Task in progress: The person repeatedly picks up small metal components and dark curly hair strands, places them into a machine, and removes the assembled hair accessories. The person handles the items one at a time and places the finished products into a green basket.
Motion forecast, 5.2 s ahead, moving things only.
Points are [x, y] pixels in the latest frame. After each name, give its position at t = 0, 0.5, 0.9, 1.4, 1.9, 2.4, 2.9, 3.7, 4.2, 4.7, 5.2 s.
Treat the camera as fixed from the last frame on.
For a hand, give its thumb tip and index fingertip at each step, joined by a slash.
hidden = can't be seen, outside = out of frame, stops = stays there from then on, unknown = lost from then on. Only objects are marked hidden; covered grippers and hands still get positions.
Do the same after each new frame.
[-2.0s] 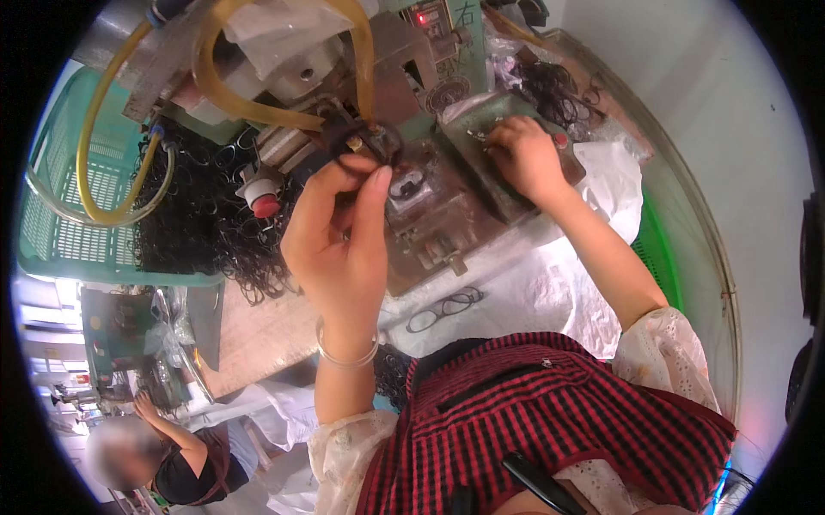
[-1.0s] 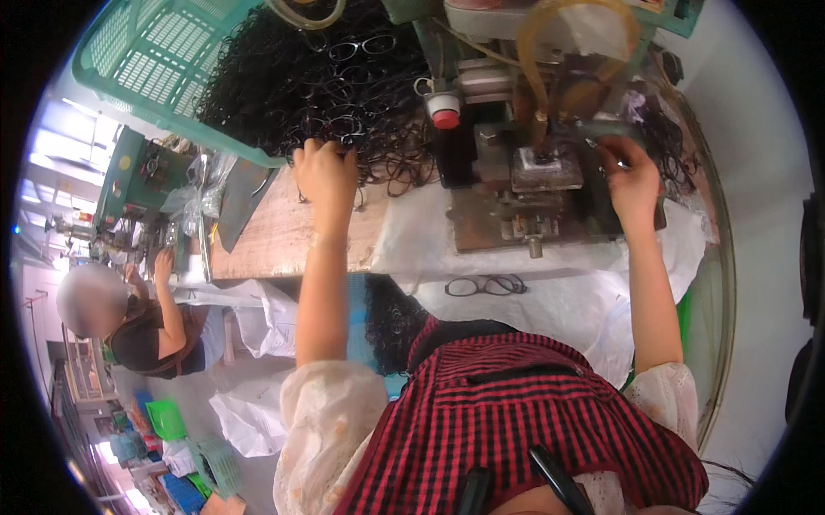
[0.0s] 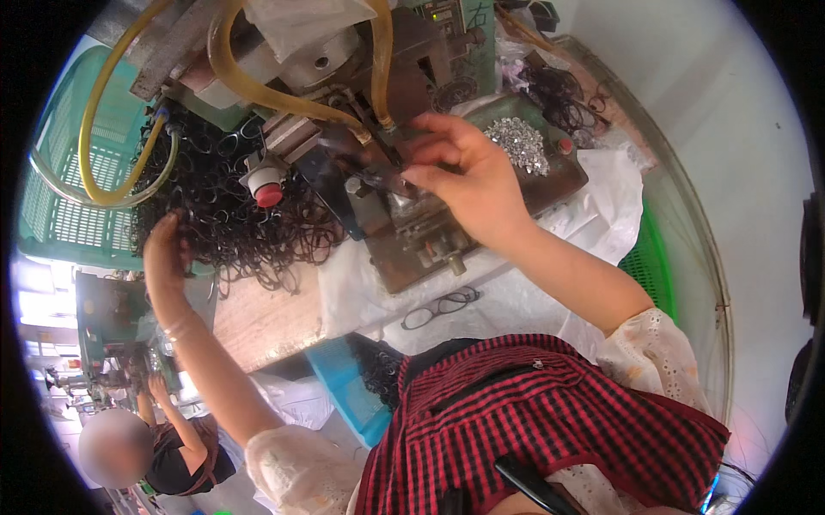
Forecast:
dark eyeglass frame: hidden hidden [212, 198] [185, 192] [210, 276] [321, 252] [435, 94] [427, 133] [427, 133] [378, 152] [435, 305]
dark eyeglass frame: hidden hidden hidden hidden hidden hidden hidden hidden [249, 263] [231, 271] [271, 247]
left hand: [174, 218]/[181, 215] [196, 194]/[199, 194] [196, 183]/[197, 181] [158, 201]/[161, 189] [198, 280]/[188, 256] [322, 262]/[289, 247] [406, 166]/[381, 150] [277, 275]/[262, 276] [257, 253]/[250, 243] [238, 252]/[224, 232] [263, 246]/[226, 230]
right hand: [416, 171]/[413, 126] [550, 175]/[549, 153] [529, 152]/[530, 146] [524, 140]/[522, 134] [534, 156]/[533, 147] [528, 147]/[527, 138] [543, 131]/[541, 124] [511, 146]/[508, 139] [511, 172]/[505, 141] [421, 173]/[425, 128] [412, 180]/[418, 137]

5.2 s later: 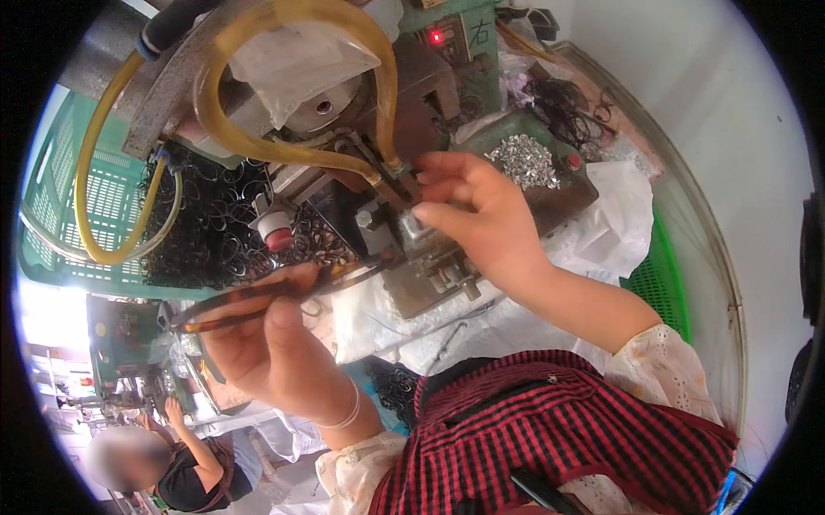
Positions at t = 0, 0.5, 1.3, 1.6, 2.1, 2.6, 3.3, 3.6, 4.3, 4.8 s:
dark eyeglass frame: [284, 291] [247, 239] [406, 154] [419, 168] [419, 168] [402, 181] [468, 347] [468, 347] hidden hidden
dark eyeglass frame: hidden hidden hidden hidden [293, 305] [291, 264] [272, 292] [227, 290] [382, 182] [435, 144]
left hand: [276, 292]/[238, 276] [255, 245]/[248, 247] [411, 195]/[394, 206] [321, 455]/[303, 446] [297, 301]/[277, 303] [284, 269]/[281, 258] [257, 309]/[235, 289] [246, 287]/[227, 275] [392, 215]/[377, 203] [410, 219]/[387, 203]
right hand: [421, 211]/[424, 166] [426, 219]/[421, 175] [531, 158]/[527, 151] [527, 149]/[524, 136] [526, 154]/[523, 142] [446, 190]/[442, 153] [411, 220]/[416, 168] [420, 214]/[430, 168] [511, 164]/[511, 153] [499, 153]/[500, 147]

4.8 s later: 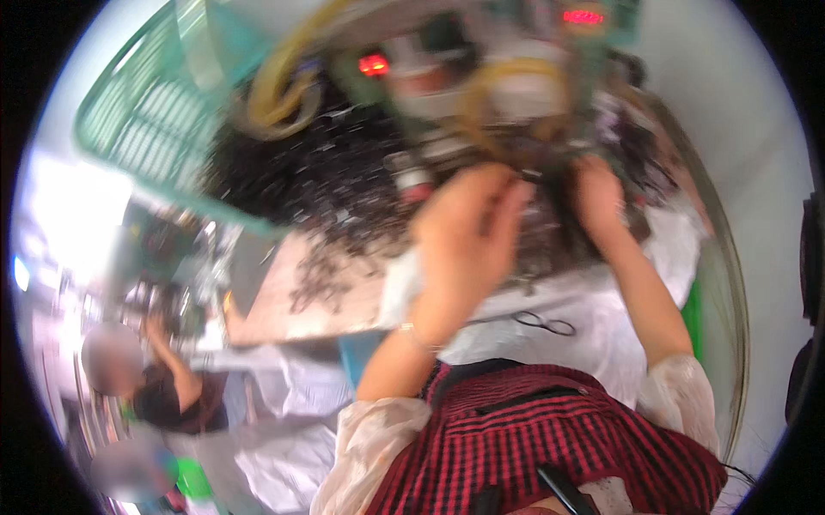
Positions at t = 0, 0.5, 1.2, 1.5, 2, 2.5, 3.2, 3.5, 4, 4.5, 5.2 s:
dark eyeglass frame: [531, 154] [557, 155] [508, 168] hidden hidden hidden hidden hidden hidden hidden hidden
dark eyeglass frame: hidden [307, 228] [366, 229] [354, 219] [464, 184] [516, 151] [549, 161] [549, 161] [492, 167] [530, 335] [530, 335]
dark eyeglass frame: hidden hidden hidden hidden hidden hidden [327, 273] [342, 257] [366, 224] [382, 172] [508, 155]
left hand: [518, 200]/[506, 181] [313, 226]/[307, 225] [366, 220]/[368, 224] [352, 202]/[350, 205] [492, 202]/[477, 196] [518, 187]/[504, 174] [309, 256]/[306, 250] [316, 245]/[322, 237] [351, 230]/[349, 221] [368, 183]/[360, 183] [512, 187]/[506, 178]
right hand: [581, 180]/[583, 176] [596, 183]/[594, 171] [538, 194]/[546, 163] [528, 198]/[541, 156] [618, 240]/[627, 223] [580, 204]/[576, 189] [601, 191]/[599, 179] [647, 238]/[646, 228] [534, 199]/[539, 166] [521, 199]/[526, 157] [608, 185]/[613, 178]

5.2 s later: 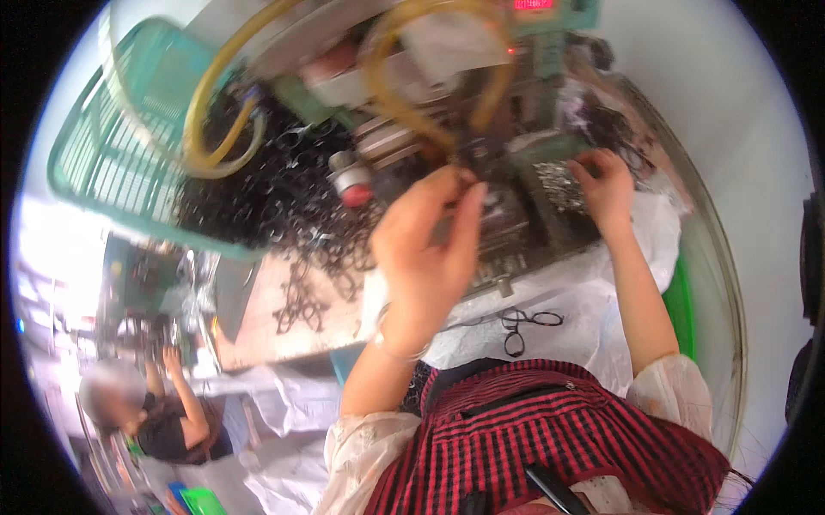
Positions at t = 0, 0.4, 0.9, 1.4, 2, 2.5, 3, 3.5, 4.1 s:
dark eyeglass frame: [464, 157] [488, 172] [488, 172] [488, 172] hidden hidden hidden hidden hidden
dark eyeglass frame: hidden hidden hidden hidden [325, 270] [355, 290] [352, 246] [424, 208] [475, 168]
left hand: [472, 191]/[465, 182] [480, 240]/[463, 212] [285, 293]/[289, 295] [275, 285]/[278, 276] [314, 256]/[320, 263] [358, 280]/[351, 274] [344, 251]/[324, 224] [436, 239]/[426, 231] [474, 192]/[465, 176]
right hand: [580, 171]/[585, 163] [590, 161]/[588, 151] [580, 156]/[576, 143] [588, 210]/[583, 200] [492, 217]/[493, 163] [612, 226]/[613, 211] [512, 211]/[518, 194] [570, 218]/[579, 204] [561, 190]/[562, 181]

